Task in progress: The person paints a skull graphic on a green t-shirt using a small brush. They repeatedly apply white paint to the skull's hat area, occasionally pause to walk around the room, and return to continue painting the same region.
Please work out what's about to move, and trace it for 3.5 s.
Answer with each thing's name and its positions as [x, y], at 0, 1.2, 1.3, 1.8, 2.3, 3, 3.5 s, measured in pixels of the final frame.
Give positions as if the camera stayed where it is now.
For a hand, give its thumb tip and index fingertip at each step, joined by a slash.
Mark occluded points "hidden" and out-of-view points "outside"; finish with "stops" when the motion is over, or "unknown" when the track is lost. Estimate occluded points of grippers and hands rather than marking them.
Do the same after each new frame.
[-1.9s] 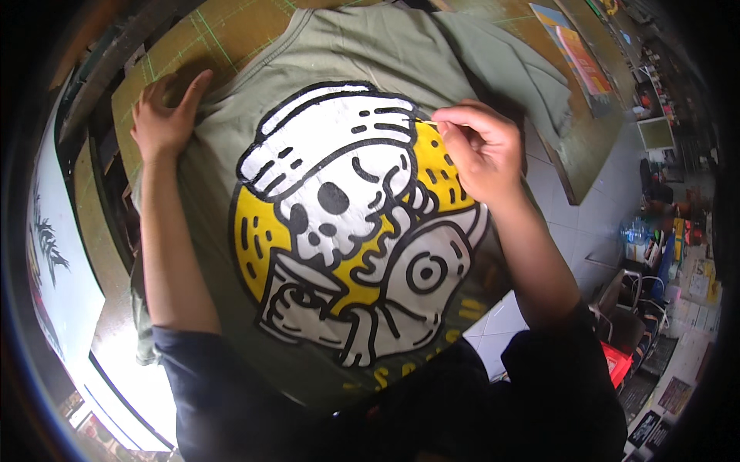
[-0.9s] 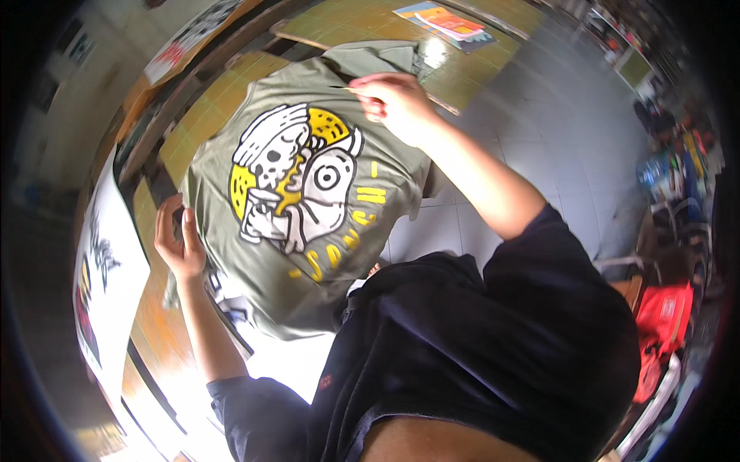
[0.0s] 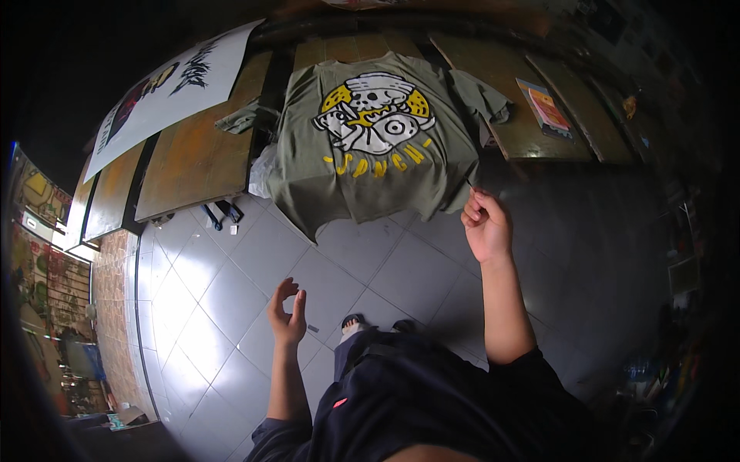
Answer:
small thin paintbrush: [472, 187] [416, 68] [419, 76] [411, 84] [409, 88] stops
left hand: [302, 291]/[291, 279] [317, 49]/[309, 57] [312, 49]/[301, 58] [319, 53]/[298, 52] [319, 53]/[295, 51] stops
right hand: [479, 193]/[473, 191] [421, 71]/[418, 69] [423, 78]/[421, 76] [418, 85]/[413, 81] stops

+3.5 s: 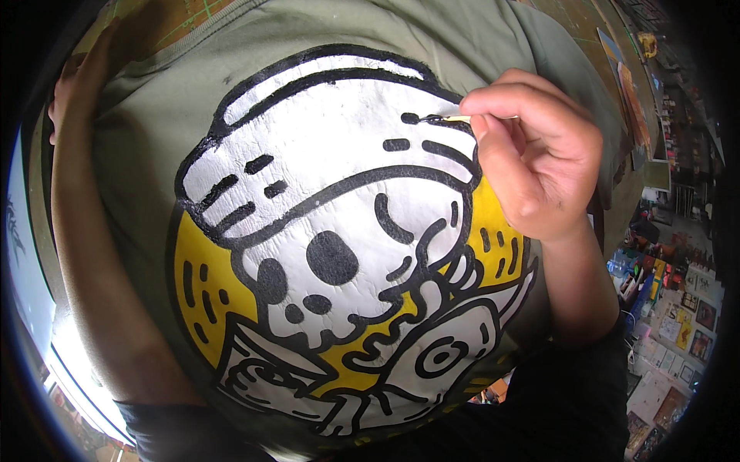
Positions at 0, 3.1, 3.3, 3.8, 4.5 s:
left hand: [115, 30]/[73, 55] [119, 21]/[89, 39] [128, 17]/[96, 34] [120, 24]/[90, 45] [118, 32]/[92, 55]

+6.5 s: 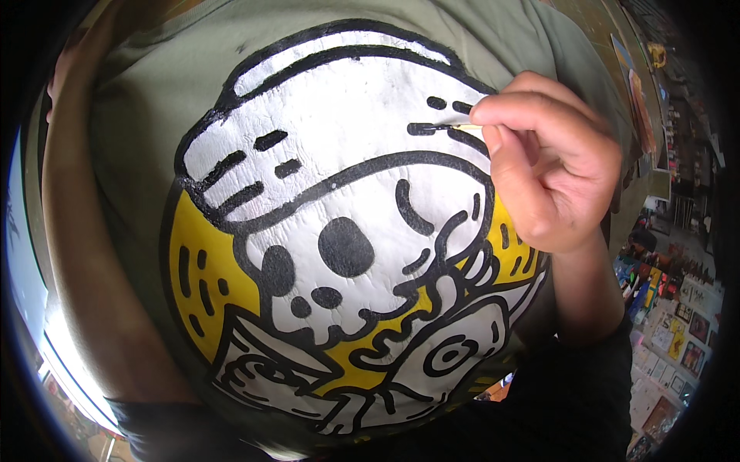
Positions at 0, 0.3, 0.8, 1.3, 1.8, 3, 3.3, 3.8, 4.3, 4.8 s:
small thin paintbrush: [464, 127] [477, 102] [468, 102] [475, 104] [479, 90] [503, 77] [468, 100] [454, 99] [457, 102] [461, 102]
right hand: [503, 122]/[481, 116] [517, 103]/[500, 88] [513, 103]/[492, 85] [509, 105]/[499, 88] [520, 93]/[494, 81] [531, 85]/[522, 79] [503, 103]/[490, 102] [484, 104]/[472, 100] [484, 104]/[475, 95] [488, 108]/[479, 92]

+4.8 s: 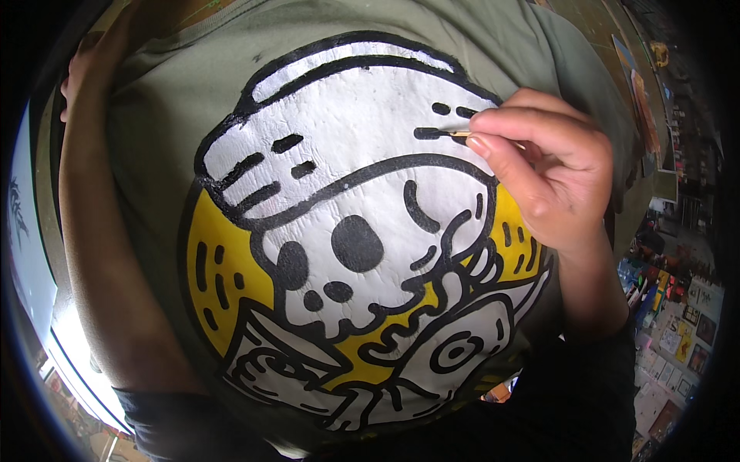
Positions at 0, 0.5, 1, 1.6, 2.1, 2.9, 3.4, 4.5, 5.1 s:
small thin paintbrush: [460, 134] [469, 128] [462, 132] [466, 134] [460, 123] [456, 131] [455, 132] [560, 67] [562, 62]
left hand: [135, 10]/[99, 37] [134, 8]/[102, 45] [139, 7]/[119, 35] [138, 7]/[123, 34] [134, 10]/[114, 38] [133, 8]/[109, 40] [134, 4]/[105, 41] [135, 12]/[95, 40] [139, 19]/[102, 44]
right hand: [484, 138]/[475, 126] [494, 139]/[484, 126] [490, 136]/[481, 127] [496, 136]/[483, 129] [488, 131]/[476, 119] [481, 133]/[468, 123] [479, 136]/[467, 124] [578, 74]/[555, 86] [575, 66]/[554, 73]

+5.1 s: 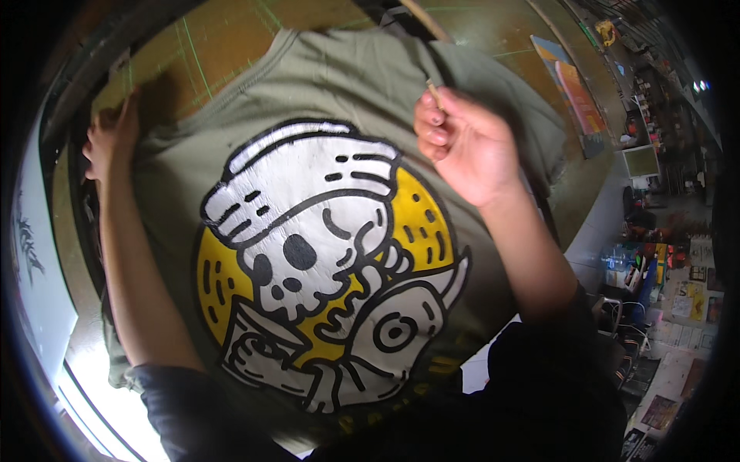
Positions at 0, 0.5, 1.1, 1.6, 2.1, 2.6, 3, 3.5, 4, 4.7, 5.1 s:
small thin paintbrush: [432, 89] [597, 187] [538, 391] outside hidden hidden hidden outside outside stops
left hand: [133, 95]/[102, 112] [132, 85]/[113, 116] [92, 378]/[80, 313] outside outside outside outside outside outside outside outside
right hand: [444, 87]/[427, 100] [602, 200]/[595, 207] [533, 392]/[528, 392] outside unknown

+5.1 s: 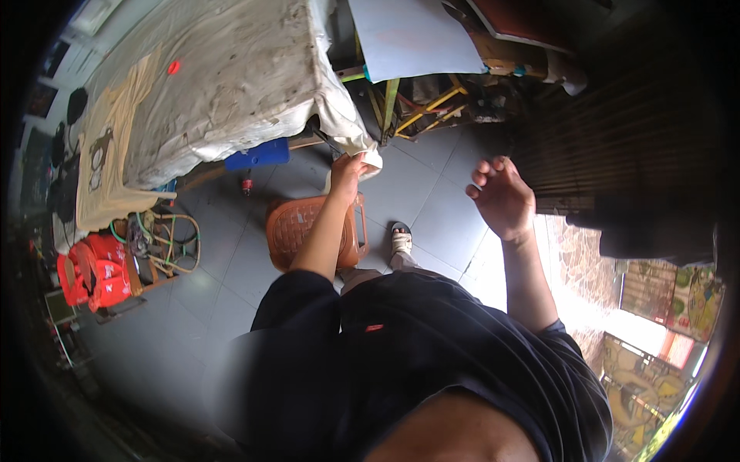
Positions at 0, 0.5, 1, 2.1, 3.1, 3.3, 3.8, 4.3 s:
small thin paintbrush: [504, 164] [424, 157] [411, 172] [443, 161] [249, 287] [212, 371] [197, 409] [201, 457]
stained white cloth: [345, 121] [352, 122] [349, 144] [362, 136] [296, 200] [296, 200] hidden hidden
left hand: [360, 150]/[366, 146] [364, 155]/[381, 145] [359, 169]/[381, 161] [364, 167]/[381, 154] [283, 401]/[287, 388] [284, 438]/[283, 427] [287, 459]/[285, 452] outside
right hand: [510, 166]/[499, 167] [434, 162]/[421, 169] [423, 174]/[408, 175] [450, 169]/[441, 176] [255, 285]/[260, 289] [209, 369]/[213, 370] [196, 407]/[199, 409] [201, 456]/[203, 457]

